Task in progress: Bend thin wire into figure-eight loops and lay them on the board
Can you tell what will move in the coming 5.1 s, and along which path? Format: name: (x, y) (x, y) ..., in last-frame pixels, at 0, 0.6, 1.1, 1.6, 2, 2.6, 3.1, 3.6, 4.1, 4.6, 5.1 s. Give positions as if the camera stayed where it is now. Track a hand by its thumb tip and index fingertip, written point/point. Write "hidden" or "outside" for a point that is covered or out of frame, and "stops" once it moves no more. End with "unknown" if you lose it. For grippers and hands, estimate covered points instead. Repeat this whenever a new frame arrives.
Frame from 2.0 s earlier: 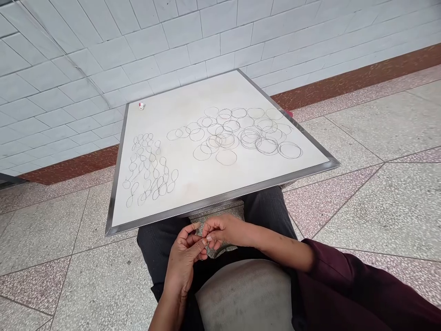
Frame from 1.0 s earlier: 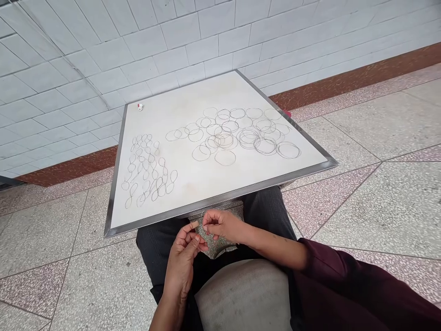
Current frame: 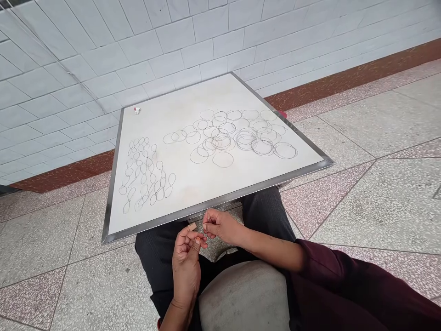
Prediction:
thin wire loop (figure-eight): (203, 234) (203, 241) (199, 243) (201, 248) (200, 248) (198, 245) (196, 245) (197, 245) (200, 251) stops
left hand: (199, 237)/(194, 228) (200, 239)/(194, 227) (201, 241)/(194, 229) (199, 241)/(193, 228) (198, 241)/(192, 228) (196, 241)/(185, 225) (195, 239)/(185, 226) (199, 242)/(193, 230) (204, 243)/(199, 232) (207, 240)/(203, 236) (209, 240)/(204, 237)
right hand: (204, 228)/(205, 226) (206, 237)/(204, 237) (205, 242)/(201, 241) (202, 245)/(192, 237) (200, 248)/(184, 235) (202, 245)/(188, 227) (200, 246)/(197, 240) (198, 251)/(194, 241) (200, 250)/(193, 241) (201, 254)/(191, 236) (202, 252)/(190, 229)

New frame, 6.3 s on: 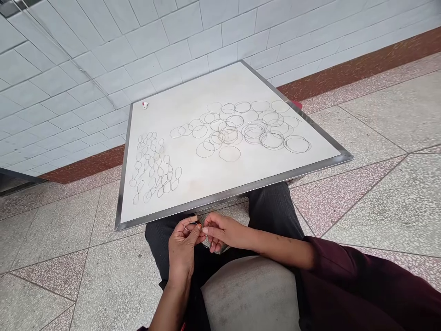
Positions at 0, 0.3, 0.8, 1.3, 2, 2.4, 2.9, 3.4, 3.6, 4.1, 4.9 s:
thin wire loop (figure-eight): (202, 231) (202, 231) (203, 233) (203, 233) (204, 233) (205, 233) (197, 217) (197, 219) (198, 218) stops
left hand: (202, 224)/(197, 218) (201, 224)/(197, 220) (203, 228)/(200, 221) (202, 227)/(200, 222) (203, 225)/(201, 216) (205, 228)/(204, 215) (196, 224)/(190, 208) (200, 223)/(192, 215) (201, 224)/(193, 213) stops
right hand: (201, 234)/(205, 230) (200, 237)/(205, 230) (207, 237)/(208, 238) (209, 236)/(208, 235) (207, 234)/(208, 236) (204, 237)/(210, 237) (201, 222)/(207, 223) (200, 225)/(205, 225) (201, 224)/(206, 225) (202, 225)/(208, 222) (201, 224)/(206, 221)

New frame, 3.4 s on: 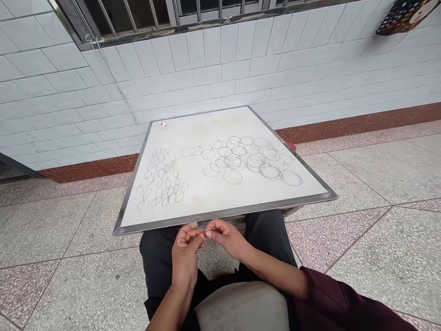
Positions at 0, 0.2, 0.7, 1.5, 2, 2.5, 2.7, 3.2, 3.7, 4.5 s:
left hand: (205, 232)/(196, 225) (206, 233)/(198, 223) (207, 232)/(199, 222) (206, 228)/(200, 222) (207, 228)/(202, 223) (207, 227)/(202, 220) (209, 228)/(202, 219) (211, 232)/(205, 224) (212, 233)/(206, 223) (207, 231)/(202, 223)
right hand: (206, 232)/(208, 236) (206, 232)/(209, 236) (207, 234)/(211, 234) (205, 233)/(208, 233) (207, 232)/(209, 233) (208, 233)/(208, 229) (210, 229)/(209, 228) (210, 233)/(209, 234) (210, 232)/(210, 235) (208, 222)/(207, 229)

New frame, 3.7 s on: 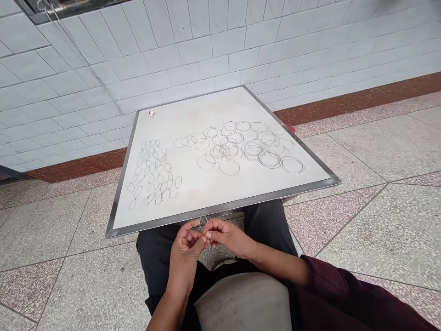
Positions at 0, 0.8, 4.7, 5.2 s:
right hand: (205, 234)/(206, 235) (202, 223)/(203, 229) (235, 236)/(233, 234) (234, 224)/(232, 224)

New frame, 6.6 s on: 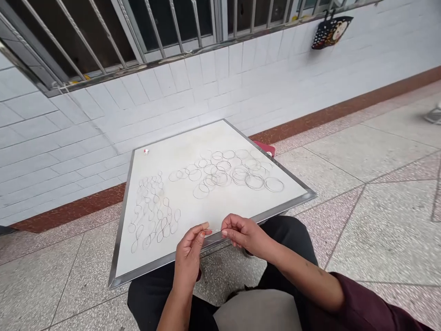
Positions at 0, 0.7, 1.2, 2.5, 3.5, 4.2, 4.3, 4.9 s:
thin copper-colored wire ring: (216, 231) (215, 247) (216, 255) (221, 278) (223, 289) (218, 262) (218, 259) (216, 256)
left hand: (203, 232)/(206, 223) (205, 248)/(211, 249) (207, 257)/(214, 258) (218, 267)/(222, 273) (225, 284)/(223, 260) (216, 273)/(207, 249) (215, 271)/(206, 248) (207, 265)/(198, 245)
right hand: (222, 233)/(224, 234) (222, 246)/(220, 246) (221, 254)/(218, 253) (224, 262)/(220, 266) (223, 279)/(224, 285) (229, 249)/(225, 261) (234, 255)/(227, 263) (232, 259)/(224, 258)

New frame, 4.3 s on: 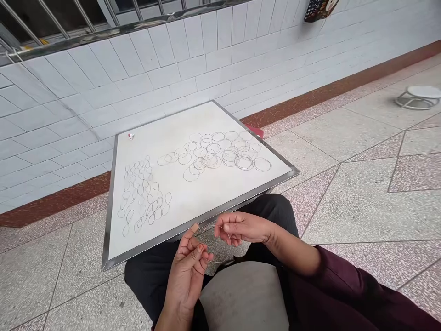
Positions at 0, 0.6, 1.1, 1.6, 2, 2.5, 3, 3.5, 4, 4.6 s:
thin copper-colored wire ring: (208, 234) (207, 232) (201, 235) (198, 235) (197, 239) (202, 243) (207, 248) (209, 248) (204, 239) (204, 232)
left hand: (205, 245)/(196, 226) (198, 241)/(189, 225) (195, 239)/(183, 223) (189, 238)/(176, 222) (192, 238)/(178, 222) (201, 240)/(186, 220) (208, 244)/(197, 222) (211, 247)/(198, 223) (205, 241)/(191, 221) (206, 238)/(189, 220)
right hand: (222, 229)/(216, 238) (221, 232)/(213, 233) (210, 232)/(206, 232) (209, 236)/(206, 239) (205, 242)/(202, 241) (202, 245)/(195, 238) (206, 245)/(205, 241) (207, 246)/(209, 243) (200, 239)/(209, 242) (201, 240)/(209, 239)

